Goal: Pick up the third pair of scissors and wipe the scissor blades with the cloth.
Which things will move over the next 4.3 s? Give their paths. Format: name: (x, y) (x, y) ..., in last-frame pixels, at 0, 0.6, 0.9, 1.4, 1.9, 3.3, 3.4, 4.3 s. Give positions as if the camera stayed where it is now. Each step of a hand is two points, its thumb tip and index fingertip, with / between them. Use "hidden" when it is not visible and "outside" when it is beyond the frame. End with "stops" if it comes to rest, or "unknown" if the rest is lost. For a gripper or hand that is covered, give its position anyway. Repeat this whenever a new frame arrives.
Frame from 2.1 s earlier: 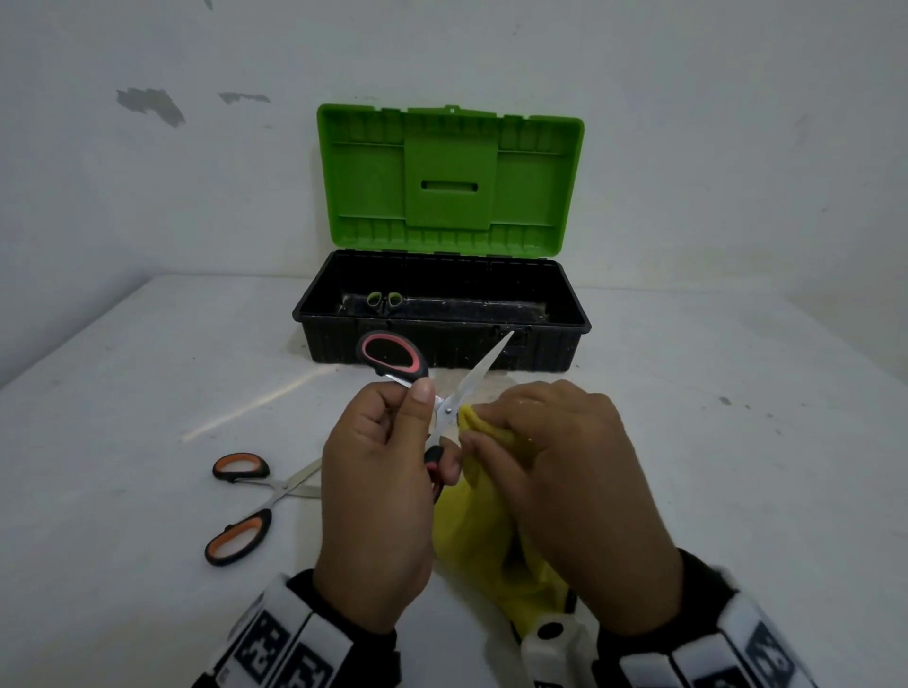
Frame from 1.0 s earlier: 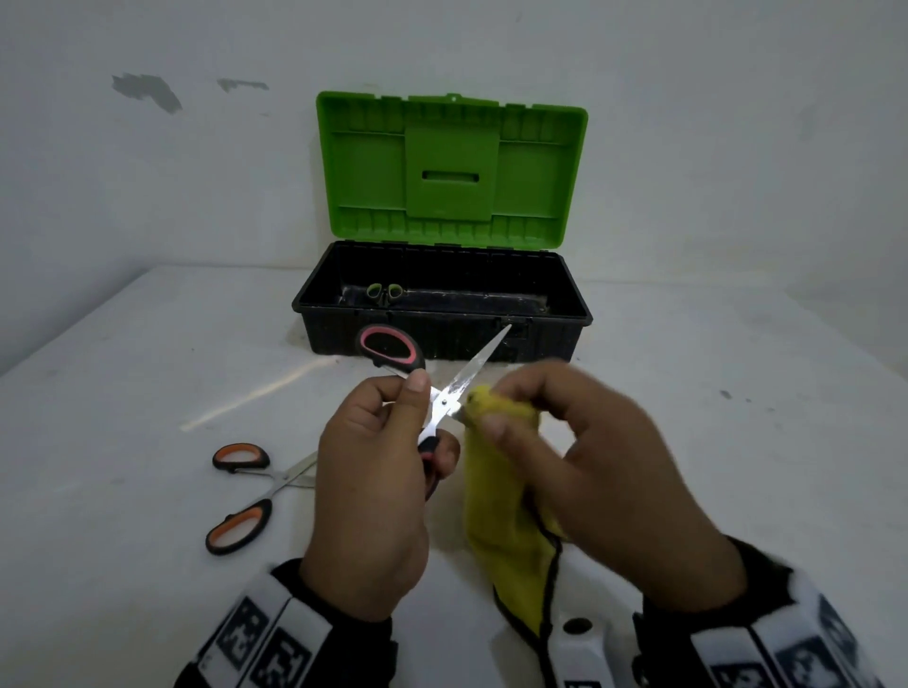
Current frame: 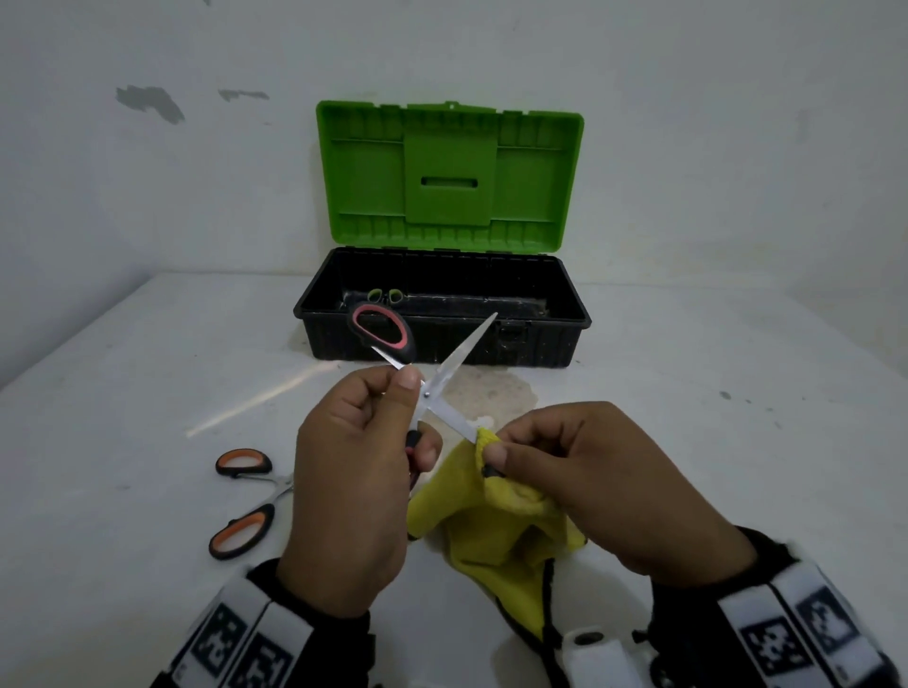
scissors with red and black handles: (426, 394) (455, 423) (452, 417) (455, 425) stops
yellow cloth: (499, 532) (498, 536) (495, 531) (504, 541) (563, 478) (493, 522) (497, 523) (483, 537)
left hand: (410, 372)/(429, 393) (444, 400)/(460, 424) (440, 395)/(456, 416) (440, 403)/(454, 413) (436, 390)/(446, 415) (444, 392)/(462, 416) (443, 392)/(460, 414) (443, 394)/(469, 417)
right hand: (487, 449)/(488, 471) (475, 441)/(472, 466) (467, 429)/(455, 459) (498, 470)/(495, 494) (570, 370)/(568, 382) (486, 435)/(462, 417) (495, 419)/(471, 399) (484, 429)/(465, 403)

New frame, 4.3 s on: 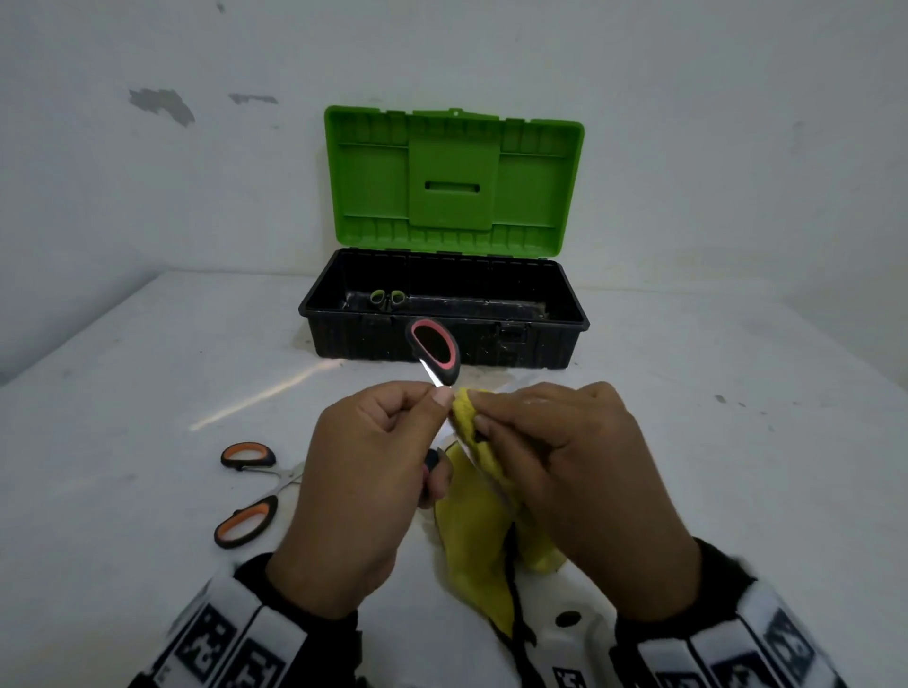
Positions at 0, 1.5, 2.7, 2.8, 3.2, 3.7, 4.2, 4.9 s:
scissors with red and black handles: (451, 417) (465, 406) (457, 406) (458, 407) (453, 395) (461, 394) (463, 357) (453, 367)
yellow cloth: (482, 525) (513, 499) (509, 491) (521, 479) (543, 458) (521, 482) (507, 481) (496, 495)
left hand: (446, 389)/(470, 410) (454, 382)/(466, 404) (444, 382)/(453, 407) (444, 384)/(452, 408) (441, 370)/(447, 392) (447, 367)/(454, 391) (463, 371)/(466, 395) (451, 375)/(458, 398)
right hand: (484, 422)/(467, 398) (496, 394)/(500, 394) (497, 367)/(515, 392) (518, 352)/(531, 379) (536, 341)/(550, 368) (488, 355)/(512, 387) (478, 363)/(503, 394) (465, 386)/(476, 409)

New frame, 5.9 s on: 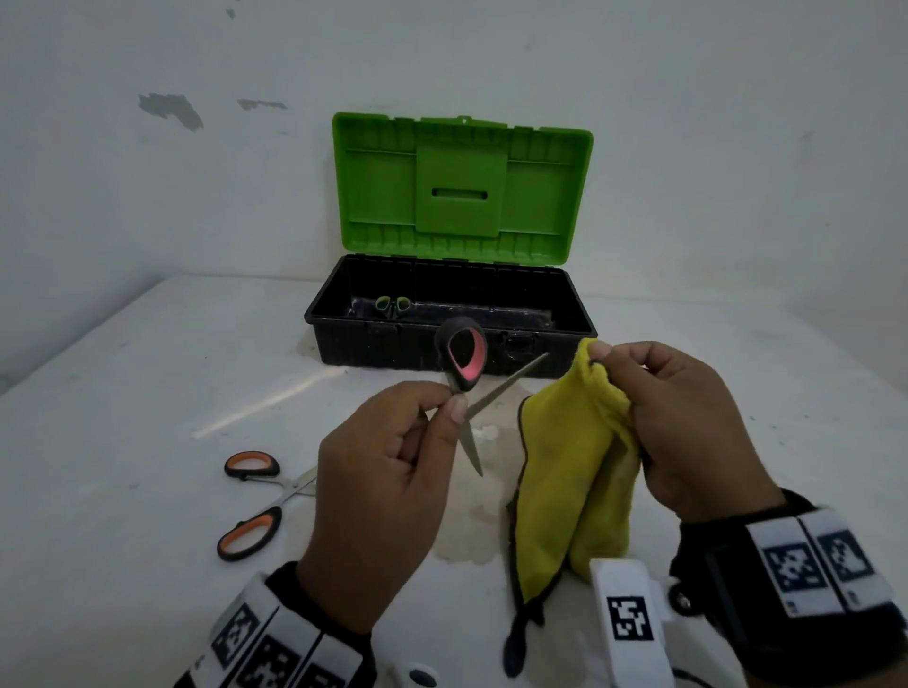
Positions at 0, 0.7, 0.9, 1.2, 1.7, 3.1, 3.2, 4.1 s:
scissors with red and black handles: (467, 409) (492, 414) (476, 398) (473, 424) (477, 416) (461, 423) (464, 427) (469, 424)
yellow cloth: (572, 475) (544, 527) (552, 528) (556, 551) (555, 553) (521, 519) stops
left hand: (454, 400)/(461, 415) (487, 422)/(476, 412) (469, 408)/(433, 363) (437, 429)/(452, 424) (474, 443)/(482, 461) (493, 429)/(462, 454) (496, 434)/(466, 462) (490, 428)/(461, 457)
right hand: (589, 345)/(592, 371) (511, 400)/(498, 436) (529, 408)/(522, 440) (524, 437)/(521, 463) (537, 439)/(531, 460) (484, 437)/(476, 410) (490, 434)/(481, 418) (489, 408)/(499, 420)

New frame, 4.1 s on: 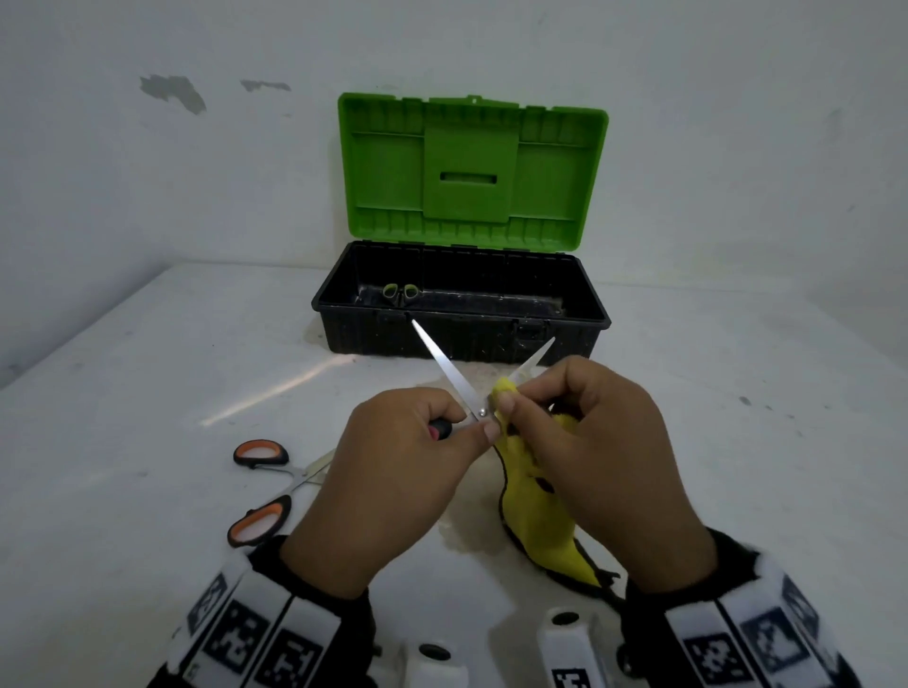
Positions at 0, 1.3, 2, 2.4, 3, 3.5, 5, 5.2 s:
scissors with red and black handles: (482, 413) (485, 440) (474, 430) (474, 430) (477, 433) (484, 435) (473, 424) (472, 431)
yellow cloth: (538, 508) (543, 488) (548, 506) (535, 525) (532, 526) (576, 469) (538, 533) (546, 536)
left hand: (504, 416)/(474, 446) (501, 449)/(474, 476) (492, 433)/(464, 466) (497, 435)/(460, 467) (502, 438)/(459, 471) (502, 438)/(473, 471) (495, 432)/(458, 462) (493, 438)/(453, 465)
right hand: (503, 396)/(513, 408) (550, 369)/(560, 398) (539, 397)/(548, 404) (500, 428)/(492, 424) (495, 421)/(488, 421) (579, 368)/(570, 370) (495, 427)/(475, 431) (500, 438)/(475, 446)

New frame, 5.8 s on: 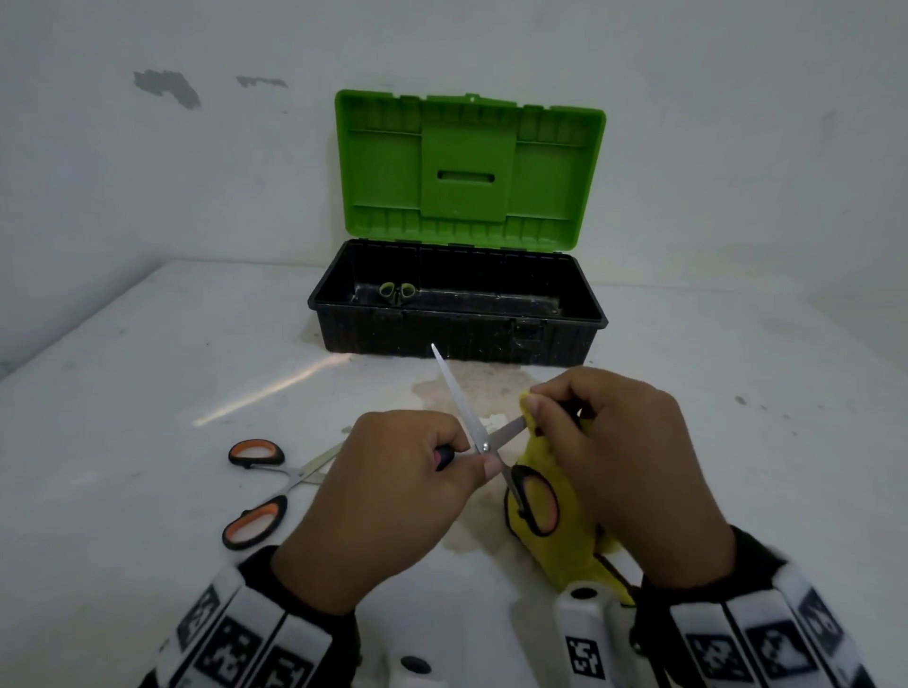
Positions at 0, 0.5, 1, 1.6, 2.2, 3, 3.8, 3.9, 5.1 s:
scissors with red and black handles: (484, 447) (471, 434) (466, 401) (415, 386) (460, 398) (462, 408) (459, 419) (461, 419) (468, 421)
yellow cloth: (562, 518) (583, 486) (562, 505) (517, 532) (514, 513) (509, 525) (539, 517) (529, 519) (528, 509)
left hand: (508, 451)/(468, 481) (486, 435)/(446, 460) (433, 373)/(433, 374) (395, 350)/(416, 383) (447, 369)/(463, 416) (446, 366)/(454, 421) (444, 366)/(451, 406) (449, 366)/(451, 410) (459, 361)/(461, 387)
right hand: (530, 397)/(527, 409) (586, 371)/(580, 381) (541, 399)/(538, 416) (507, 446)/(508, 458) (485, 408)/(478, 404) (476, 409)/(470, 406) (521, 412)/(503, 404) (504, 411)/(489, 400) (509, 397)/(504, 408)

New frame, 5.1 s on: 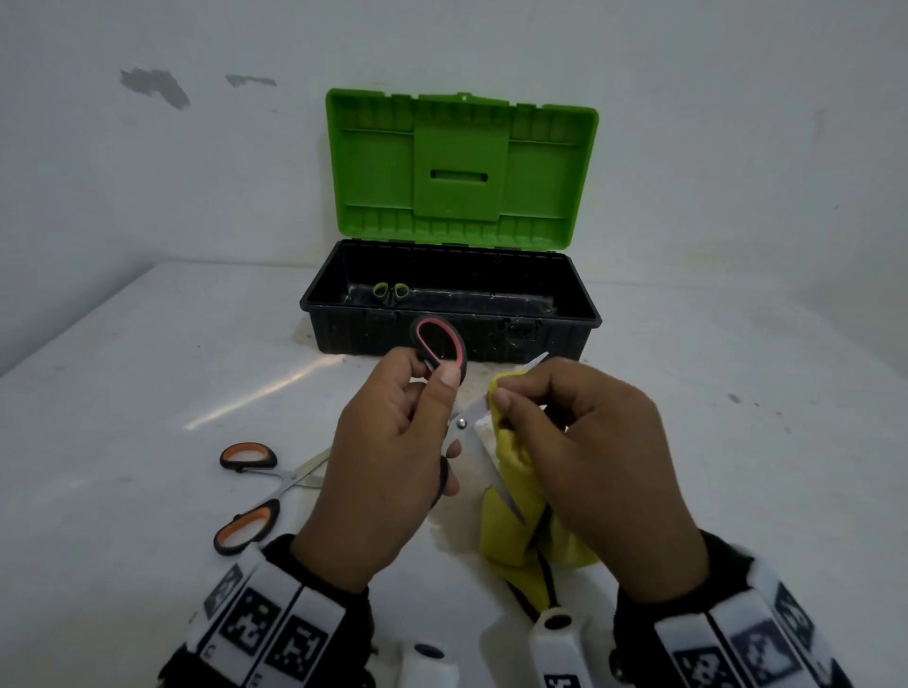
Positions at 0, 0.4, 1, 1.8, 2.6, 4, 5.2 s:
scissors with red and black handles: (461, 423) (464, 407) (464, 399) (458, 409) (452, 409) (456, 402) (473, 451)
yellow cloth: (522, 511) (520, 494) (523, 495) (512, 510) (502, 514) (504, 522) (552, 456)
left hand: (452, 361)/(454, 388) (454, 349)/(457, 378) (450, 336)/(450, 372) (442, 343)/(439, 386) (439, 349)/(438, 389) (449, 373)/(444, 395) (468, 410)/(464, 421)
right hand: (502, 397)/(497, 409) (516, 366)/(514, 383) (509, 377)/(521, 349) (497, 399)/(486, 385) (470, 424)/(472, 435) (467, 405)/(460, 398) (558, 347)/(551, 347)

